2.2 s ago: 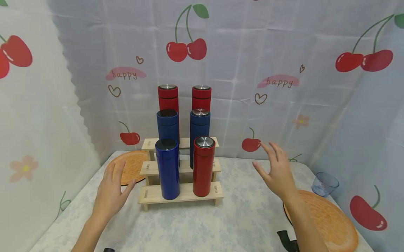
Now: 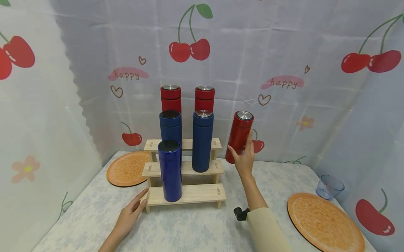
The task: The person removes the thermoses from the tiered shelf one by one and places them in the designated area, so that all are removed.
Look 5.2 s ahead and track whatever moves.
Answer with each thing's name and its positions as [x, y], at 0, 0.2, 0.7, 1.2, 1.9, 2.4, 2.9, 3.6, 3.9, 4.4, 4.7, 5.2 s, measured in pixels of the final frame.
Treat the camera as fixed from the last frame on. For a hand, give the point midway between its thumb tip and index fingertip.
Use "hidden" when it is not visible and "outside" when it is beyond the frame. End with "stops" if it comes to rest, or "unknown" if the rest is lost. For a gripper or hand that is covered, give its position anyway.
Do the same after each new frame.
glossy red thermos with silver top: [239, 137] [236, 143] [236, 152] stops
glossy royal blue thermos: [171, 171] [171, 171] [171, 171] [171, 171] [171, 171] [171, 171] [173, 171] [207, 175] [245, 167] [265, 144] [263, 148] [258, 156]
right hand: [241, 140] [238, 144] [237, 152] [239, 155] [231, 151] [178, 167] [176, 170] [212, 175] [247, 167] [267, 144] [265, 146] [261, 153]

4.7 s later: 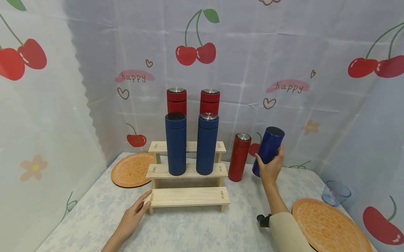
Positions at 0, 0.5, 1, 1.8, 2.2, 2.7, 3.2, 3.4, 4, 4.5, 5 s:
glossy royal blue thermos: [268, 151] [262, 159] stops
matte navy thermos with silver top: [206, 144] [206, 144] [206, 144] [206, 144] [206, 144] [206, 144] [209, 147] [216, 149] [275, 141] [296, 147] [284, 157]
right hand: [270, 150] [265, 157] [263, 158] [257, 146] [226, 141] [209, 146] [212, 150] [218, 152] [275, 148] [297, 150] [287, 157]

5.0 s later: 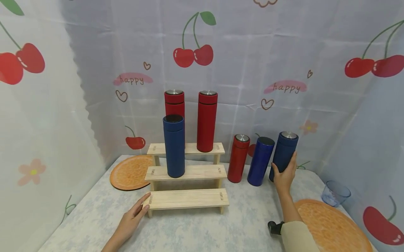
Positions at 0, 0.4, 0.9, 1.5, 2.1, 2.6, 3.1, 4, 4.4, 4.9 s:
matte navy thermos with black top: [175, 146] [175, 146] [175, 146] [175, 146] [175, 146] [175, 146] [175, 145] [232, 157] [283, 157] [296, 171]
right hand: [286, 158] [286, 162] [286, 163] [288, 160] [234, 138] [184, 142] [178, 146] [236, 160] [285, 161] [299, 173]

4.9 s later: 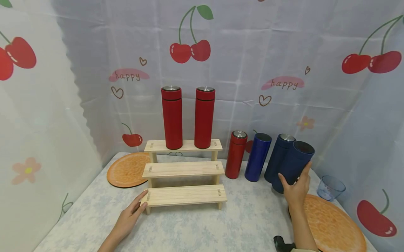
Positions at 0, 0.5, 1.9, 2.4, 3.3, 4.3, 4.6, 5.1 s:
matte red thermos with silver top: [204, 118] [204, 118] [204, 118] [204, 118] [225, 138] [263, 165] [263, 168] [263, 169]
right hand: [296, 170] [292, 172] [221, 146] [209, 115] [229, 140] [266, 166] stops

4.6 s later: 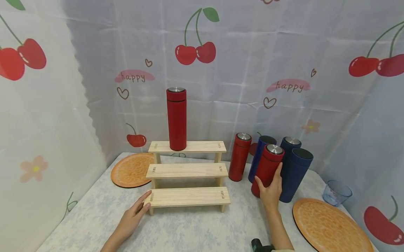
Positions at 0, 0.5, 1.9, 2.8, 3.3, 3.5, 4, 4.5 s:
matte red thermos with silver top: [177, 119] [177, 119] [177, 119] [179, 120] [205, 131] [224, 137] [248, 154] [245, 165]
right hand: [270, 171] [271, 171] [197, 118] [183, 121] [208, 136] [227, 144] [251, 159] [248, 168]

